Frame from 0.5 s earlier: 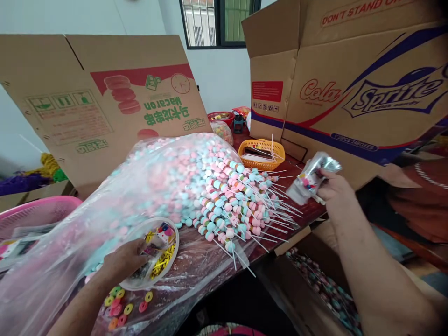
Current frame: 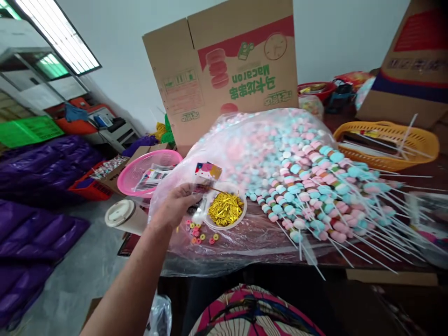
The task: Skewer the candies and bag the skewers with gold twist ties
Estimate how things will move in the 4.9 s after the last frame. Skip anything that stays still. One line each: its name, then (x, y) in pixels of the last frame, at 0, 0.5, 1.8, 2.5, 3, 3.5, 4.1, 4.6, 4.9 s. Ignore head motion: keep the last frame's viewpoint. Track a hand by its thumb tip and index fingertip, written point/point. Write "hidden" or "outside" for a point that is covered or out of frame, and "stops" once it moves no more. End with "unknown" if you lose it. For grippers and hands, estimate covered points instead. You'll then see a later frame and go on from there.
clear bowl of gold twist ties: (225, 207) (225, 207) (221, 200) (208, 200) (207, 203) stops
thin stack of printed clear wrappers: (203, 185) (250, 228) (243, 232) (235, 229) (240, 229) stops
single printed clear wrapper: hidden hidden hidden hidden (246, 228) (251, 229) (235, 219) (239, 221) (240, 224)
pastel marshmallow skewer: hidden hidden hidden hidden hidden hidden (291, 182) (284, 208) (280, 216)
left hand: (207, 196)/(211, 190) (245, 235)/(253, 228) (230, 226)/(232, 217) (206, 220)/(213, 213) (245, 233)/(246, 237) (253, 233)/(250, 243) (226, 220)/(234, 223) (229, 221)/(237, 234) (231, 224)/(237, 240)

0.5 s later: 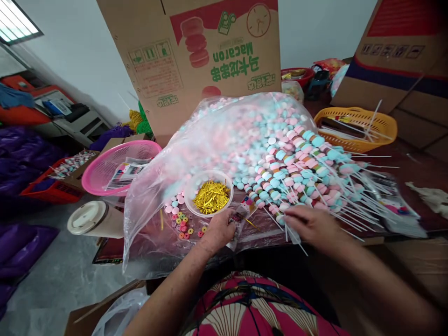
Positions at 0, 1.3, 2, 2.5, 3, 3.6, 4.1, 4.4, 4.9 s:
clear bowl of gold twist ties: (210, 194) (208, 193) (193, 193) (192, 197) stops
thin stack of printed clear wrappers: (239, 219) (232, 225) (223, 222) (230, 222) stops
single printed clear wrapper: hidden hidden hidden (235, 219) (240, 220) (223, 211) (227, 213) (229, 217) (232, 223)
pastel marshmallow skewer: hidden hidden hidden hidden hidden (278, 169) (272, 196) (268, 203) (270, 215)
left hand: (234, 225)/(241, 217) (218, 218)/(220, 209) (193, 215)/(199, 207) (233, 224)/(235, 227) (242, 224)/(240, 234) (214, 213)/(222, 216) (217, 215)/(226, 226) (219, 217)/(226, 233) (225, 220)/(214, 240)
right hand: (292, 214)/(289, 217) (248, 211)/(245, 208) (247, 215)/(246, 218) (243, 215)/(239, 220) (247, 223)/(248, 229) (300, 179)/(291, 175) (316, 204)/(299, 199) (314, 208)/(298, 205) (319, 215)/(298, 213)

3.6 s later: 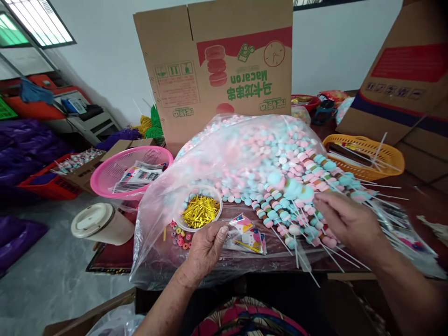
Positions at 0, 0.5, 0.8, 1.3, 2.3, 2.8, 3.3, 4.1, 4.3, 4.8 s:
single printed clear wrapper: (234, 229) (241, 232) (243, 236) (247, 243) (248, 243) (251, 245) (252, 252) (244, 252) (255, 247) (248, 247)
pastel marshmallow skewer: (291, 189) (287, 217) (283, 225) (285, 238) (283, 244) (289, 245) (278, 250) (266, 250) stops
left hand: (226, 230)/(233, 233) (231, 233)/(237, 246) (235, 236)/(238, 253) (240, 240)/(226, 260) (244, 236)/(231, 254) (245, 237)/(236, 257) (274, 276)/(269, 254) (259, 273)/(272, 242) (257, 272)/(269, 233) (256, 277)/(260, 265)
right hand: (316, 203)/(305, 198) (334, 231)/(316, 224) (333, 235)/(315, 230) (337, 243)/(315, 239) (338, 248)/(316, 244) (346, 248)/(323, 247) (320, 247)/(312, 255) (302, 248)/(294, 254) (298, 252)/(293, 258) (307, 250)/(292, 245)

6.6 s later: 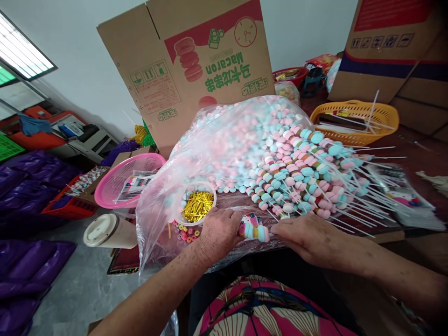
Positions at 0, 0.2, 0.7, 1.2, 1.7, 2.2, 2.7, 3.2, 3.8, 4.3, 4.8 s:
single printed clear wrapper: (244, 228) (243, 226) (241, 225) (248, 234) (245, 229) (237, 240) (241, 235) (241, 242) (244, 235) (244, 227) (241, 234)
pastel marshmallow skewer: (253, 231) (254, 228) (253, 228) (250, 235) (249, 229) (244, 238) (245, 235) (247, 240) (250, 234) (248, 227) (242, 233)
left hand: (245, 233)/(240, 221) (244, 228)/(237, 217) (246, 235)/(229, 222) (266, 260)/(252, 245) (255, 261)/(262, 216) (237, 269)/(241, 255) (240, 243)/(238, 236) (253, 273)/(246, 260) (244, 252)/(242, 241) (241, 239)/(236, 229) (251, 249)/(246, 237)
right hand: (284, 237)/(281, 244) (280, 232)/(285, 246) (293, 237)/(282, 241) (279, 227)/(271, 233) (269, 224)/(273, 233) (279, 224)/(273, 231) (271, 233)/(277, 244) (274, 231)/(281, 243) (274, 226)/(285, 238) (277, 221)/(286, 234) (263, 226)/(267, 234)

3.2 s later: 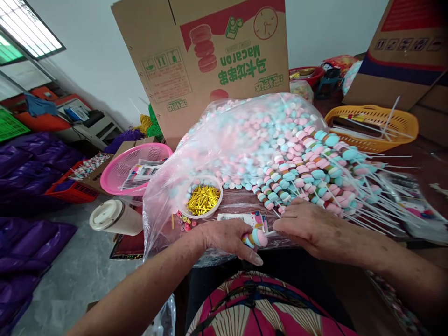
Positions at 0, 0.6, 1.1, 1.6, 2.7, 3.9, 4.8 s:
single printed clear wrapper: (249, 238) (250, 232) (250, 224) (248, 230) (240, 236) (243, 226) (237, 225)
pastel marshmallow skewer: (255, 237) (257, 231) (256, 224) (250, 230) (240, 236) (243, 226) (238, 225)
left hand: (260, 269)/(253, 257) (249, 249)/(248, 237) (247, 235)/(242, 225) (257, 246)/(252, 234) (241, 265)/(243, 250) (253, 247)/(261, 225) (242, 244)/(252, 224)
right hand: (285, 230)/(290, 242) (285, 225)/(293, 238) (289, 221)/(296, 234) (273, 225)/(275, 232) (274, 217)/(286, 228) (265, 218)/(281, 229) (271, 220)/(288, 232)

